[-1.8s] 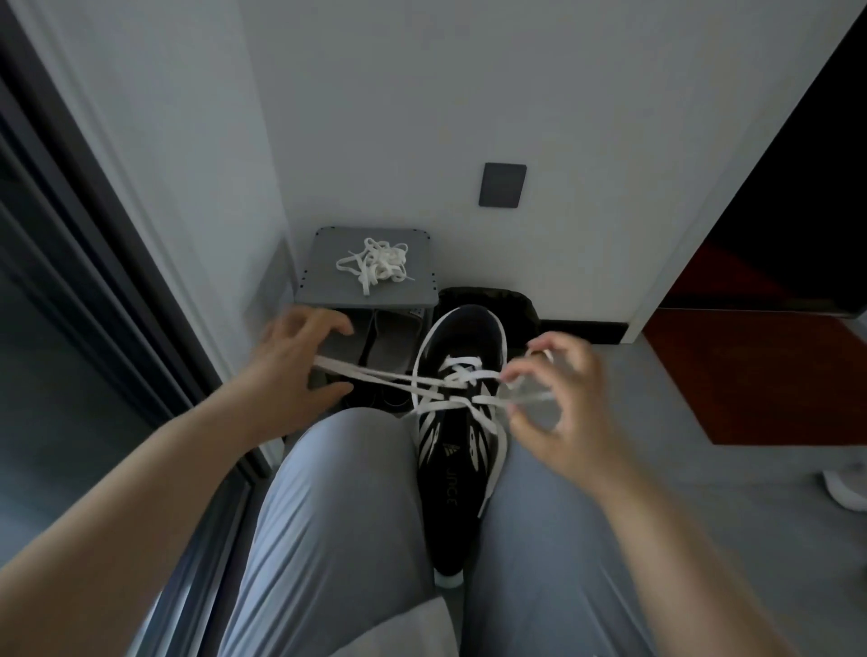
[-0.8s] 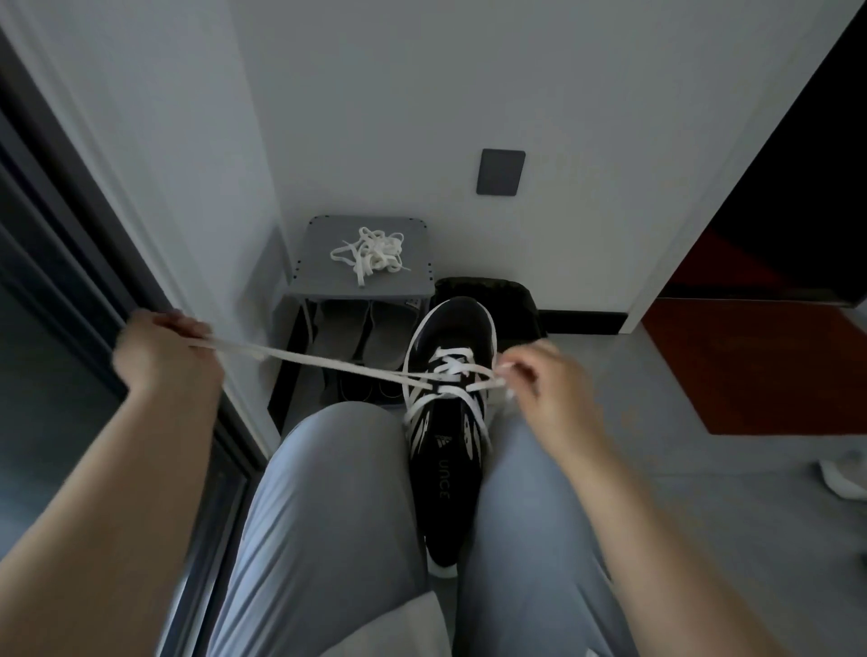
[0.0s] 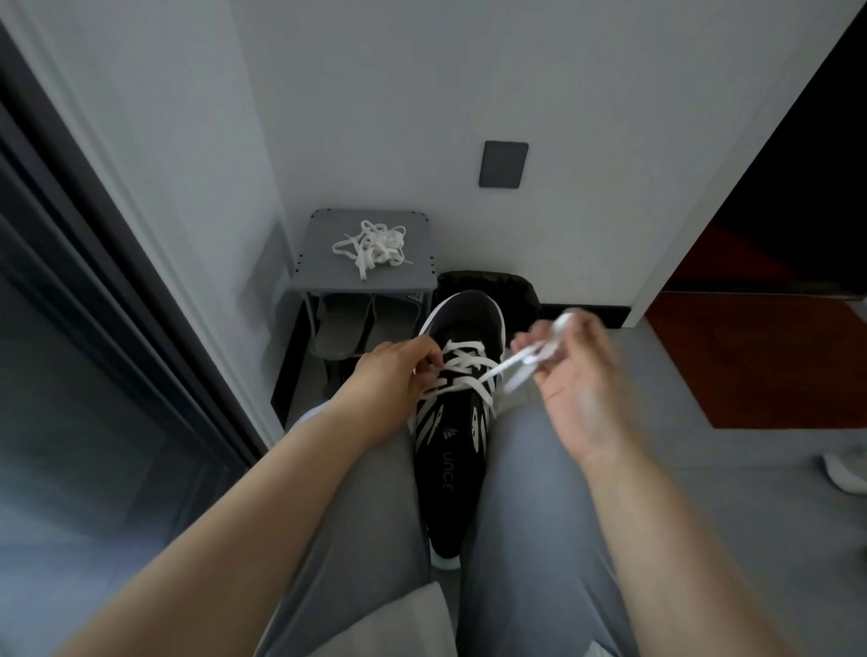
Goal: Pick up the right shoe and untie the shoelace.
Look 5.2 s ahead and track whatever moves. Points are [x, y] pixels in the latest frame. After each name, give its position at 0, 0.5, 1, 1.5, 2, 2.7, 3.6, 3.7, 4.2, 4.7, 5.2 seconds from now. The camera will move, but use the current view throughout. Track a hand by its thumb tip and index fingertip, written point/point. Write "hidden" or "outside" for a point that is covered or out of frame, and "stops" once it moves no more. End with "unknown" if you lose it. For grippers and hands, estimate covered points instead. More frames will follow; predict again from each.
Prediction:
black sneaker with white stripes: [455, 417] [453, 420] [442, 413] [430, 413] [410, 414] [409, 417] [421, 415] [421, 415] [431, 411] [427, 406] [423, 407]
white shoelace: [469, 371] [463, 369] [449, 366] [439, 361] [415, 360] [425, 359] [437, 358] [436, 357] [445, 356] [436, 356] [423, 356]
left hand: [435, 369]/[438, 362] [426, 370]/[426, 375] [364, 332]/[365, 338] [411, 365]/[402, 368] [386, 366]/[374, 386] [444, 400]/[421, 391] [442, 385]/[434, 403] [442, 382]/[435, 401] [457, 382]/[449, 399] [430, 363]/[427, 366] [409, 377]/[391, 352]
right hand: [562, 315]/[559, 323] [494, 361]/[524, 396] [511, 333]/[528, 364] [459, 382]/[465, 384] [447, 370]/[451, 381] [438, 376]/[435, 371] [454, 369]/[458, 378] [453, 368]/[460, 381] [463, 356]/[480, 389] [453, 397]/[464, 400] [423, 362]/[457, 386]

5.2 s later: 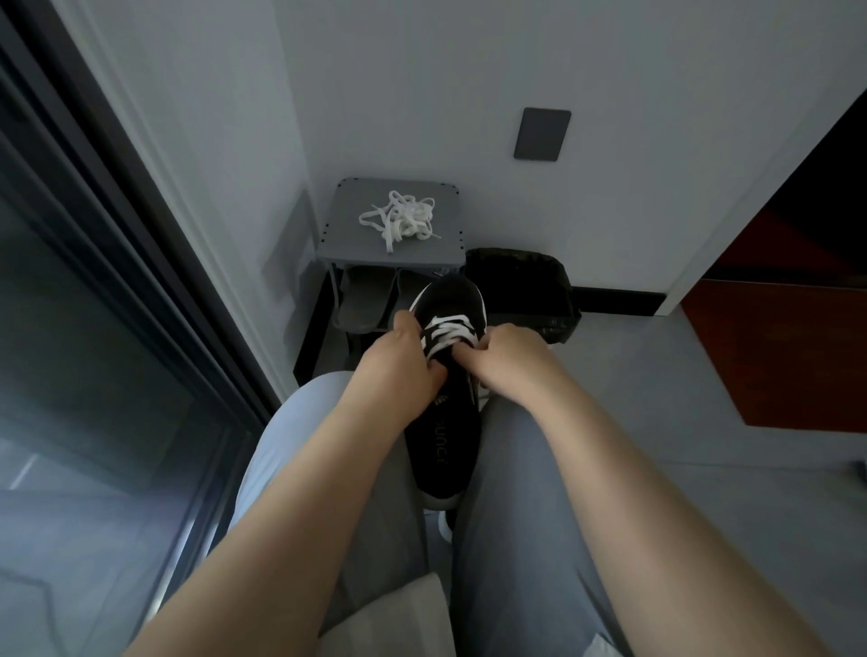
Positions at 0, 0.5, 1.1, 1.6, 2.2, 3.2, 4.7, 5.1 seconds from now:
black sneaker with white stripes: [448, 387] [459, 411] [464, 421] stops
white shoelace: [451, 335] [459, 375] [471, 382] [479, 388] [471, 381] [461, 375] [497, 369] [446, 359]
left hand: [436, 355]/[418, 329] [454, 418]/[434, 365] [464, 415]/[464, 375] [464, 369]/[456, 371] [354, 337]/[361, 294] [287, 284]/[276, 284] [417, 323]/[428, 337] [150, 240]/[145, 229]
right hand: [451, 341]/[486, 367] [468, 403]/[501, 424] [481, 358]/[495, 371] [478, 343]/[487, 360] [535, 316]/[552, 321] [521, 365]/[519, 337] [673, 262]/[678, 271] [499, 367]/[513, 373]

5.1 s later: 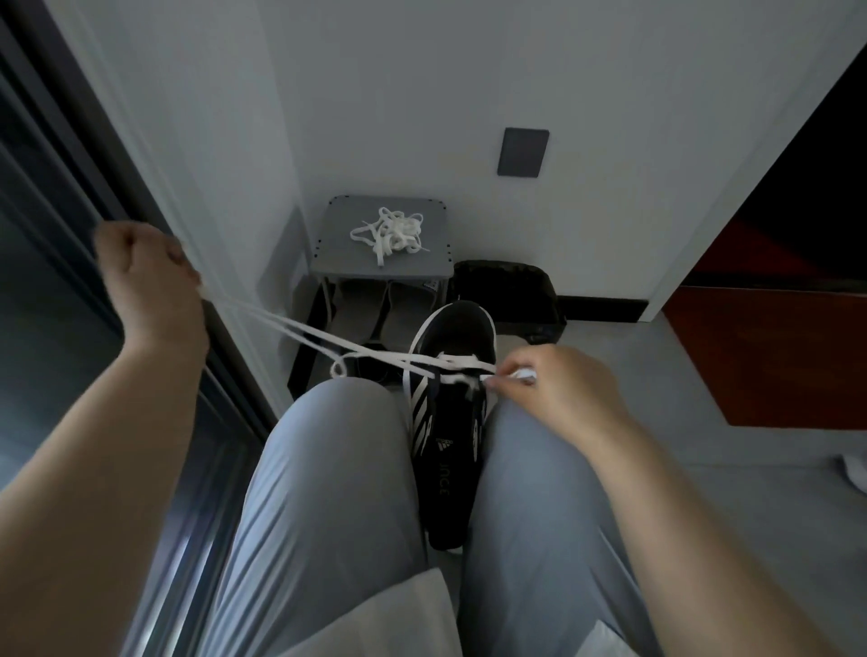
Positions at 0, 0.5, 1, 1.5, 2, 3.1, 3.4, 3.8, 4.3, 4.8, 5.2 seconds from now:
white shoelace: [436, 363] [461, 366] [467, 365] [440, 361] [434, 364] [444, 362] [467, 364] [473, 364] [455, 369] [443, 364] [448, 315]
left hand: [155, 256]/[152, 246] [430, 361]/[431, 354] [436, 363]/[434, 374] [424, 370]/[421, 375] [425, 378]/[425, 372] [303, 325]/[301, 315] [462, 363]/[460, 361] [458, 357]/[457, 345] [441, 348]/[444, 350] [459, 317]/[453, 333] [469, 210]/[474, 190]
right hand: [487, 370]/[500, 375] [502, 378]/[514, 384] [481, 370]/[490, 374] [440, 394]/[445, 382] [437, 361]/[433, 361] [471, 371]/[474, 370] [472, 367]/[471, 365] [497, 339]/[502, 359] [454, 356]/[473, 383] [452, 332]/[454, 344] [447, 284]/[438, 316]

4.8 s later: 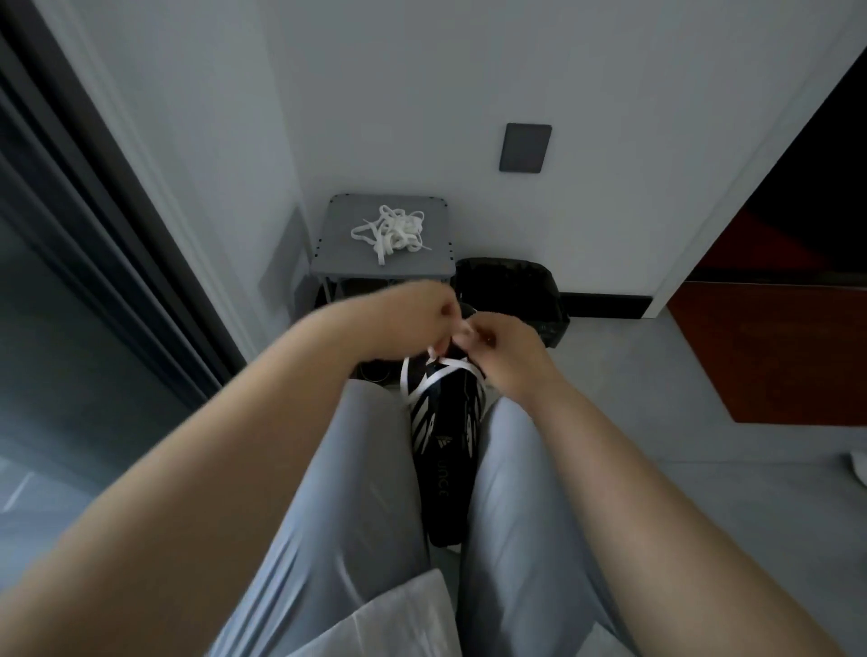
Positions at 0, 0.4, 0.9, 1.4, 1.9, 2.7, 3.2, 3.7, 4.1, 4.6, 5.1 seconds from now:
white shoelace: [444, 366] [449, 318] [606, 184] [478, 263] [537, 229] [499, 320] [557, 321] [521, 348] [508, 339] [507, 337] [514, 320]
left hand: [460, 319]/[454, 335] [469, 210]/[474, 191] [479, 350]/[495, 346] [496, 142]/[500, 189] [470, 345]/[475, 310] [480, 299]/[484, 326] [462, 350]/[436, 356] [453, 332]/[444, 353] [475, 357]/[467, 350] [497, 368]/[474, 364] [478, 357]/[468, 363]
right hand: [453, 333]/[455, 346] [448, 286]/[439, 319] [743, 21]/[697, 62] [435, 323]/[421, 329] [544, 207]/[536, 227] [472, 349]/[474, 324] [551, 333]/[544, 328] [498, 359]/[508, 363] [495, 346]/[507, 359] [488, 345]/[490, 355] [491, 319]/[493, 323]

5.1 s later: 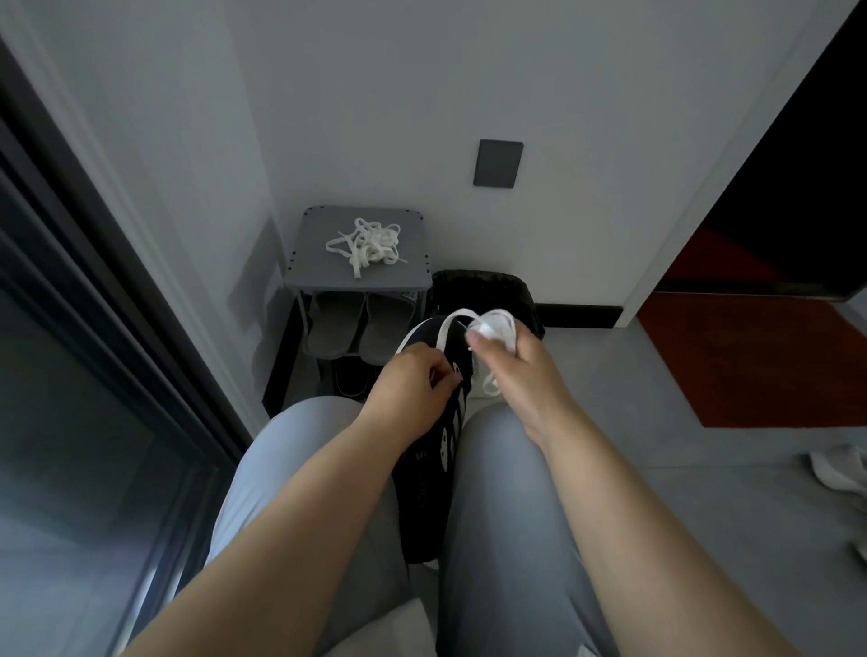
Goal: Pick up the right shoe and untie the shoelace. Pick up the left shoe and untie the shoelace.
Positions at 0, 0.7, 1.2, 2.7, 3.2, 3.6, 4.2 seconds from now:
black sneaker with white stripes: [432, 433] [404, 437] [374, 483] [386, 500] [386, 500] [386, 500] hidden
white shoelace: [490, 333] [525, 329] [501, 342] hidden hidden hidden hidden
black sneaker with white stripes: hidden [448, 496] [448, 496] [443, 482] [475, 382] [443, 390] [435, 473]
white shoelace: hidden [449, 474] [449, 474] [439, 454] [471, 361] [443, 372] [436, 449]
left hand: [455, 370]/[445, 376] [410, 392]/[399, 408] [390, 448]/[368, 442] [430, 479]/[431, 482] [450, 393]/[464, 387] [433, 432]/[401, 405] [424, 483]/[425, 468]
right hand: [468, 333]/[470, 336] [493, 313]/[498, 332] [487, 341]/[481, 341] [502, 404]/[492, 399] [468, 369]/[484, 381] [453, 394]/[477, 400] [441, 466]/[452, 468]

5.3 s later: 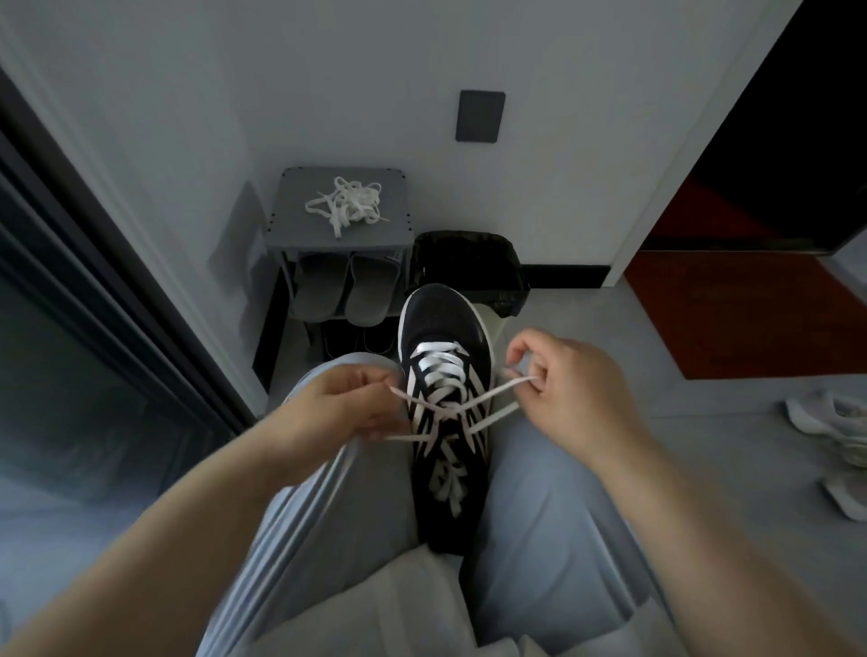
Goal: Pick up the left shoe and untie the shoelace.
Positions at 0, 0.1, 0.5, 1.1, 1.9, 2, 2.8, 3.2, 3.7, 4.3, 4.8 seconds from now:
black sneaker with white stripes: [447, 413] [447, 413] [447, 413] [447, 413] [447, 413] [447, 413] [447, 413] [447, 413] [447, 413] [431, 409] [430, 409]
white shoelace: [447, 394] [440, 397] [431, 404] [426, 403] [422, 402] [423, 400] [425, 410] [427, 401] [434, 399] [431, 377] [428, 375]
left hand: [414, 407]/[386, 416] [373, 413]/[340, 418] [259, 327]/[279, 324] [284, 376]/[263, 381] [360, 420]/[403, 419] [395, 456]/[406, 443] [355, 385]/[350, 390] [409, 434]/[404, 422] [324, 381]/[345, 393] [458, 452]/[461, 405] [463, 440]/[453, 418]
right hand: [506, 373]/[513, 370] [487, 351]/[493, 350] [534, 319]/[518, 356] [455, 444]/[472, 413] [445, 436]/[449, 430] [450, 432]/[456, 423] [548, 313]/[547, 332] [446, 432]/[458, 426] [471, 416]/[475, 427] [458, 426]/[458, 427] [462, 424]/[460, 424]

